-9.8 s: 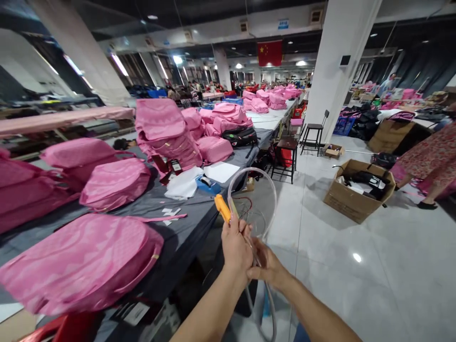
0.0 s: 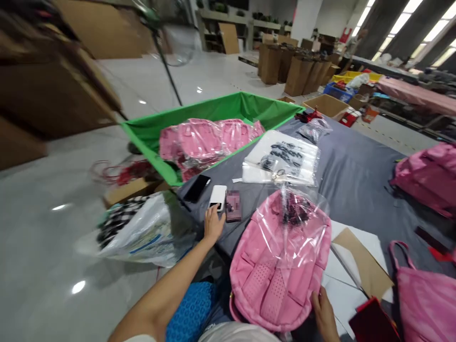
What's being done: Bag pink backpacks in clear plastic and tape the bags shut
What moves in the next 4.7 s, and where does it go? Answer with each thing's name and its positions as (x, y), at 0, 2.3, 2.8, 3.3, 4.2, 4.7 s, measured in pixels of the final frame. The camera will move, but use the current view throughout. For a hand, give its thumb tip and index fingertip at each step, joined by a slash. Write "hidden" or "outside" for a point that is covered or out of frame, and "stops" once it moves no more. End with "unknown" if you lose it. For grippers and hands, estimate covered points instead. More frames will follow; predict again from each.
pink backpack: (282, 261) (297, 251) (297, 251) (273, 238) (278, 285) (275, 288)
clear plastic bag: (292, 226) (292, 226) (292, 226) (292, 226) (295, 227) (302, 225)

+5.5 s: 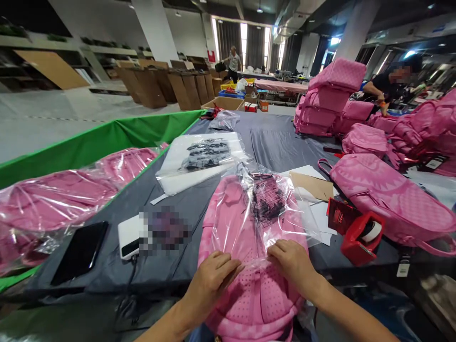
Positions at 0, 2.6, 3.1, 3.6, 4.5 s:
pink backpack: (253, 252) (247, 251) (243, 254) (247, 228) (254, 207)
clear plastic bag: (258, 217) (247, 238) (244, 254) (247, 235) (256, 222)
left hand: (240, 266)/(240, 271) (173, 268)/(178, 249) unknown
right hand: (270, 252)/(270, 254) (321, 277)/(312, 263) (311, 306)/(308, 314) (293, 268)/(294, 280) (309, 244)/(311, 242)

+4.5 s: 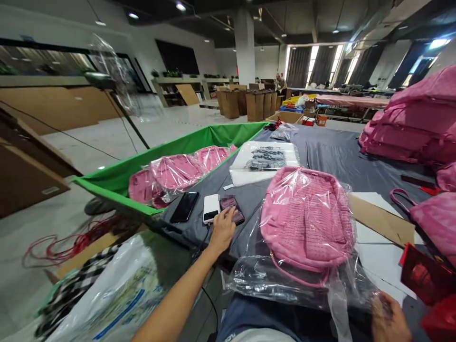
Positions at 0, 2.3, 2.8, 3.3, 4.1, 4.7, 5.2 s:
clear plastic bag: (303, 237) hidden hidden (306, 240) (294, 234) stops
left hand: (231, 222)/(234, 210) (232, 206)/(225, 198) (226, 216)/(224, 209) (224, 238)/(226, 230) (323, 316)/(316, 296) (339, 320)/(332, 315) (333, 328)/(344, 325)

